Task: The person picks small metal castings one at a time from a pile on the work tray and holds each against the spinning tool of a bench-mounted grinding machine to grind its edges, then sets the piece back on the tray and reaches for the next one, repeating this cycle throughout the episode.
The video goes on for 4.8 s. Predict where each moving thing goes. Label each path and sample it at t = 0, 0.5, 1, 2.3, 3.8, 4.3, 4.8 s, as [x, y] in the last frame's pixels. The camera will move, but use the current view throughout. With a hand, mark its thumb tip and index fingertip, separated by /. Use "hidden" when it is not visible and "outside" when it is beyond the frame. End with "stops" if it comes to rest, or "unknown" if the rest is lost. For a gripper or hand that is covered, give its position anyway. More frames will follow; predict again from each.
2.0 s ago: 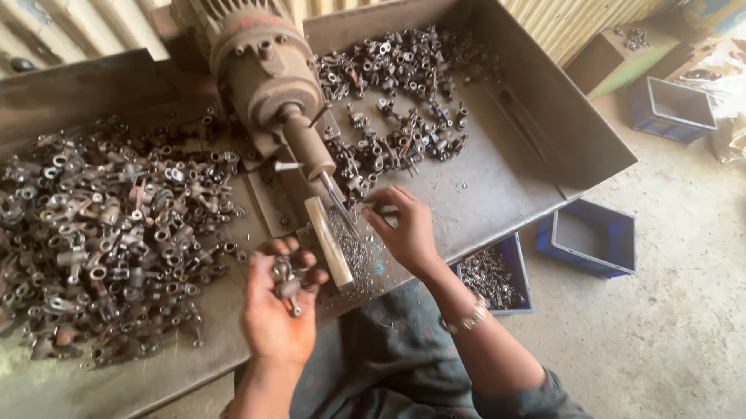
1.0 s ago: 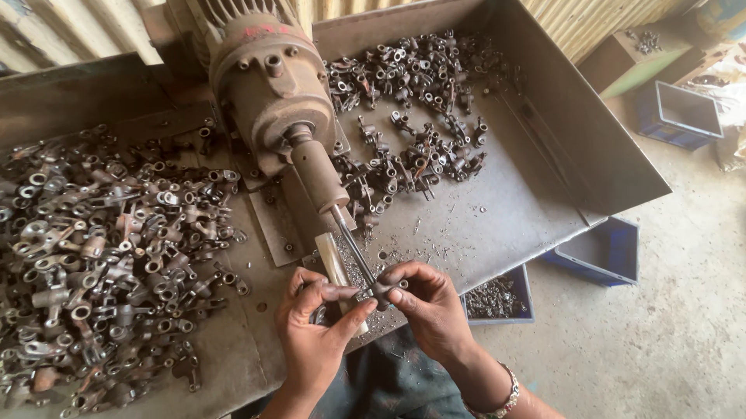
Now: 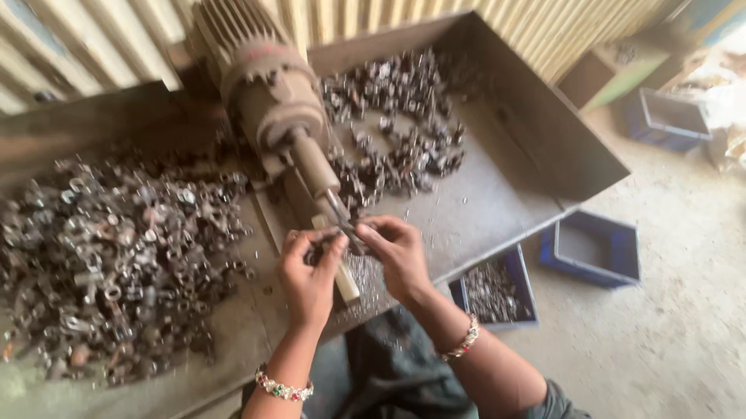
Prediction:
handful of metal castings: [312, 255] [317, 311] [290, 306] [317, 267] hidden [321, 290] [316, 306]
small metal rocker arm casting: [349, 235] [352, 289] hidden hidden hidden hidden hidden
small metal rocker arm casting: hidden hidden [398, 221] [358, 253] hidden hidden hidden
small metal rocker arm casting: hidden hidden hidden hidden [375, 278] [366, 272] [359, 253]
left hand: [343, 239]/[335, 233] [340, 284]/[342, 282] [297, 283]/[292, 271] [350, 263]/[341, 253] [375, 297]/[358, 271] [355, 278]/[345, 270] [351, 255]/[346, 255]
right hand: [365, 229]/[362, 225] [377, 271]/[372, 263] [388, 223]/[392, 209] [366, 242]/[368, 246] [389, 275]/[383, 268] [376, 264]/[377, 266] [371, 246]/[373, 249]

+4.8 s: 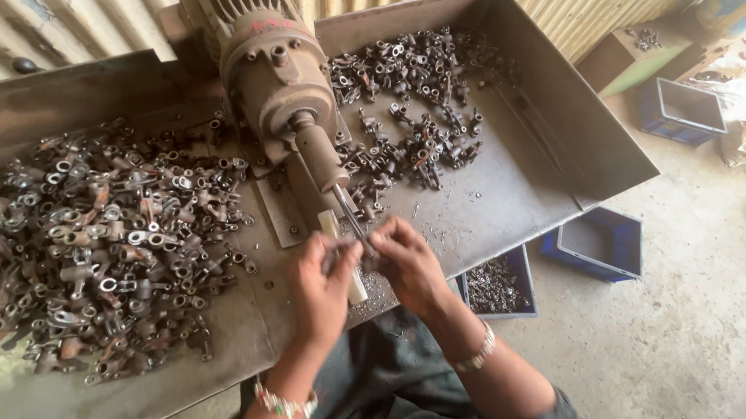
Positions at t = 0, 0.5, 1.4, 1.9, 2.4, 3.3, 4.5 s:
handful of metal castings: [318, 301] [312, 318] [329, 290] [319, 251] [318, 297] [326, 295] hidden
small metal rocker arm casting: hidden [377, 178] [377, 274] [358, 227] hidden hidden hidden
small metal rocker arm casting: hidden hidden hidden hidden [378, 211] [378, 270] [364, 313]
left hand: [356, 249]/[351, 249] [301, 275]/[310, 279] [367, 281]/[357, 267] [352, 237]/[343, 231] [295, 269]/[313, 274] [370, 282]/[354, 264] [337, 284]/[343, 294]
right hand: [378, 239]/[379, 243] [386, 184]/[372, 168] [389, 266]/[388, 266] [372, 225]/[375, 224] [383, 224]/[381, 208] [391, 261]/[387, 258] [391, 268]/[383, 265]

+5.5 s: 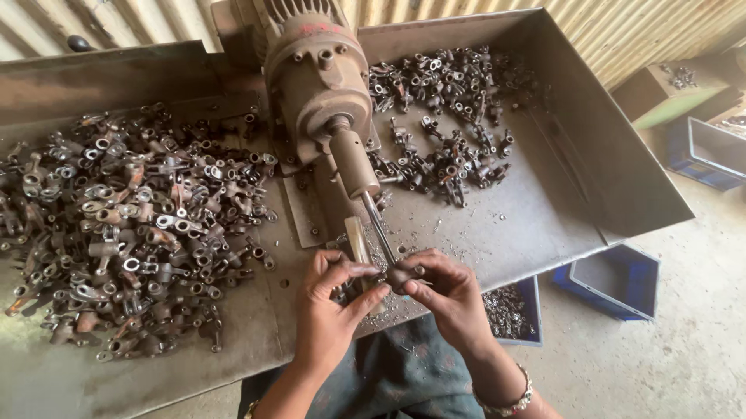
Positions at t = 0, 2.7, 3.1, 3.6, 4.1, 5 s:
handful of metal castings: [339, 292] hidden hidden [370, 269] [368, 313] hidden
small metal rocker arm casting: hidden hidden [425, 267] [415, 257] [417, 297] hidden
left hand: [387, 286]/[374, 268] [413, 264]/[410, 238] [417, 281]/[400, 264] [402, 255]/[393, 250] [395, 284]/[383, 286] [417, 296]/[397, 268]
right hand: [406, 286]/[404, 266] [452, 216]/[440, 204] [443, 252]/[440, 247] [433, 243]/[432, 245] [432, 274]/[430, 271] [437, 256]/[433, 260]

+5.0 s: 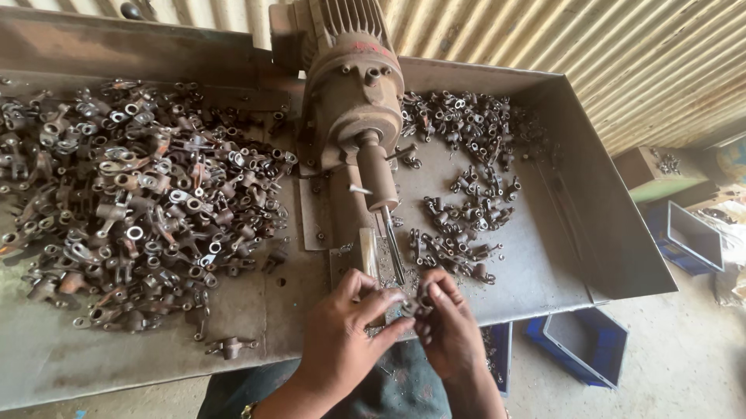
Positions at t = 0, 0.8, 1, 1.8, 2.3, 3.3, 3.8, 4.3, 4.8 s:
handful of metal castings: hidden [355, 274] [354, 265] [321, 292] [353, 306] [352, 330] [308, 306] [325, 294] [349, 312]
small metal rocker arm casting: [417, 307] [399, 265] [396, 260] hidden hidden hidden hidden hidden hidden
small metal rocker arm casting: hidden hidden hidden [489, 258] [404, 299] [401, 324] hidden hidden hidden
left hand: [412, 322]/[397, 289] [390, 276]/[386, 259] [387, 261]/[385, 251] [360, 279]/[358, 287] [395, 309]/[381, 290] [389, 312]/[380, 310] [299, 268]/[302, 247] [363, 287]/[353, 284] [402, 318]/[377, 287]
right hand: [434, 286]/[429, 289] [415, 268]/[414, 267] [413, 261]/[411, 263] [471, 249]/[480, 238] [421, 300]/[418, 290] [416, 300]/[413, 296] [412, 244]/[412, 224] [387, 280]/[391, 253] [425, 328]/[438, 290]

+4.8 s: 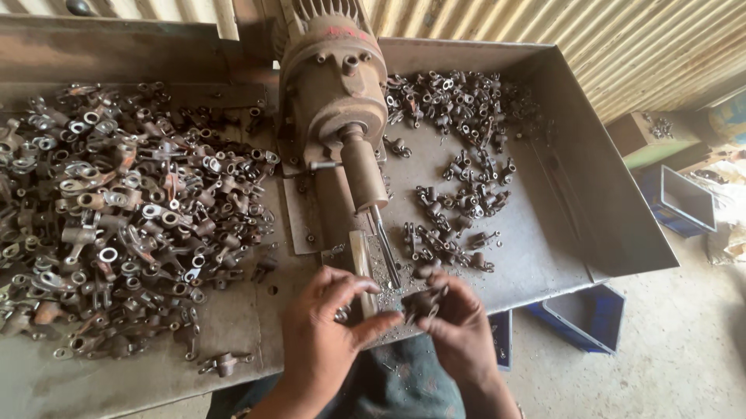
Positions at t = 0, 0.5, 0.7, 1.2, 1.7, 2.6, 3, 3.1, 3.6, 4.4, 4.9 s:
handful of metal castings: [344, 313] [345, 314] [346, 315] [347, 282] [336, 324] [350, 299] [351, 300] [345, 285] [354, 303] hidden hidden
small metal rocker arm casting: [422, 303] [403, 297] [400, 297] [393, 266] [386, 311] hidden hidden hidden hidden hidden hidden
small metal rocker arm casting: hidden hidden hidden hidden hidden [414, 300] [397, 296] [393, 281] [402, 296] hidden hidden
small metal rocker arm casting: hidden hidden hidden hidden hidden hidden hidden hidden hidden [416, 283] [425, 309]
left hand: [398, 315]/[371, 286] [387, 306]/[379, 286] [385, 305]/[376, 283] [383, 268]/[373, 254] [363, 300]/[367, 295] [394, 305]/[376, 272] [389, 297]/[374, 277] [387, 278]/[370, 267] [396, 293]/[376, 284] [385, 300]/[368, 273] [402, 312]/[387, 276]
right hand: [423, 321]/[434, 281] [416, 309]/[417, 286] [417, 298]/[417, 285] [409, 260]/[407, 254] [415, 301]/[409, 288] [424, 286]/[418, 279] [411, 281]/[411, 285] [407, 267]/[407, 270] [408, 283]/[411, 287] [425, 287]/[426, 261] [431, 323]/[422, 299]

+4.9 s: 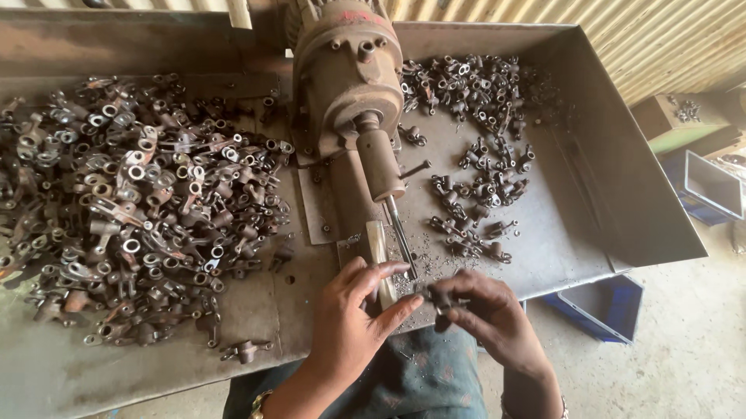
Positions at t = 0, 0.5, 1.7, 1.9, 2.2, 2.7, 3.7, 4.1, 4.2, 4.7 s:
handful of metal castings: hidden [375, 303] [325, 291] [338, 308] [358, 308] [383, 320] [364, 251] [367, 277] [368, 284] [372, 322]
small metal rocker arm casting: [441, 299] [424, 298] hidden hidden hidden hidden hidden hidden hidden hidden
small metal rocker arm casting: hidden hidden hidden [400, 186] [448, 228] [441, 285] [406, 239] [427, 315] [409, 334] hidden
left hand: [418, 302]/[402, 266] [410, 302]/[397, 287] [303, 268]/[326, 269] [319, 271]/[339, 283] [366, 290]/[373, 303] [421, 310]/[411, 287] [394, 244]/[386, 237] [414, 308]/[403, 302] [392, 306]/[385, 300] [413, 313]/[392, 293]
right hand: [447, 313]/[437, 289] [441, 304]/[439, 289] [411, 211]/[402, 182] [398, 205]/[389, 187] [447, 230]/[447, 210] [436, 301]/[433, 280] [424, 239]/[423, 231] [446, 301]/[438, 299] [463, 301]/[450, 300] [467, 296]/[469, 280]

